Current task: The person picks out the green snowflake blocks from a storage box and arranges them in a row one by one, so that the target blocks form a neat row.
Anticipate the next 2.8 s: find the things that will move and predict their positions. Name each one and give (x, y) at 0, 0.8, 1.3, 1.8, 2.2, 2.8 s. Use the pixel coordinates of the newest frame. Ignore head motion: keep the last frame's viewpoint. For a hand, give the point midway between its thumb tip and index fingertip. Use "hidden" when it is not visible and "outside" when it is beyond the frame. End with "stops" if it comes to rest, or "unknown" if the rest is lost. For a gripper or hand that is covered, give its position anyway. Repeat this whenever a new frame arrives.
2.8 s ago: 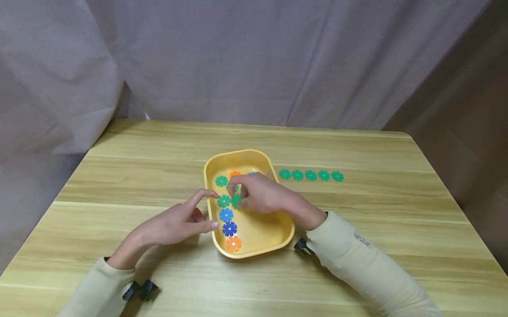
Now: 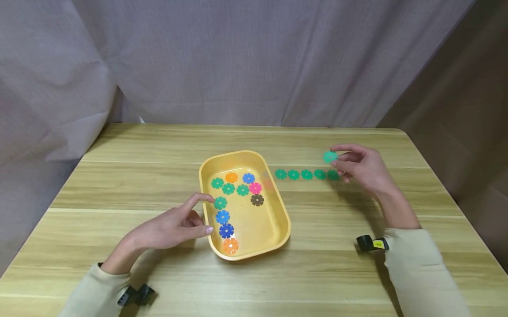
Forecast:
green snowflake block: (330, 157) (346, 168) (347, 174) (346, 174) (346, 175) hidden
right hand: (337, 158) (353, 167) (353, 173) (353, 173) (356, 164) (318, 153)

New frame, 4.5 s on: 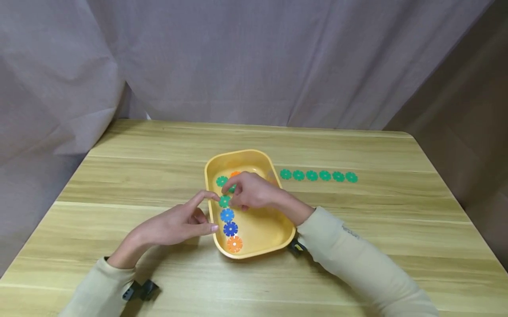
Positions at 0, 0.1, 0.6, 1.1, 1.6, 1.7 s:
green snowflake block: (225, 202) (225, 202) (224, 202) (225, 200) (226, 191) (226, 188)

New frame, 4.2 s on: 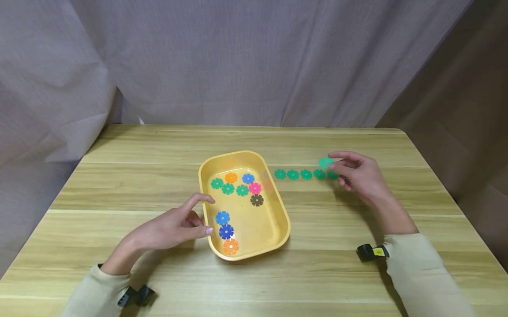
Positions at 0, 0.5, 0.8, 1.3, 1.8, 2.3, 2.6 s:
green snowflake block: (326, 163) (350, 164) (359, 169) (360, 174) stops
right hand: (335, 161) (359, 163) (367, 166) (367, 172) (367, 171) (364, 154) (339, 146)

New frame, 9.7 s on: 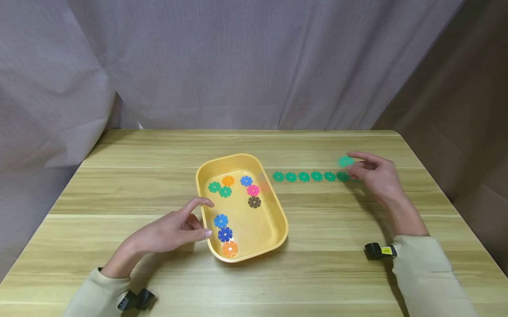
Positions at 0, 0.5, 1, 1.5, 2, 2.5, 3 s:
green snowflake block: (345, 161) (357, 161) (366, 168) (369, 175) stops
right hand: (354, 160) (365, 160) (373, 167) (377, 172) (375, 173) (379, 170) (371, 147)

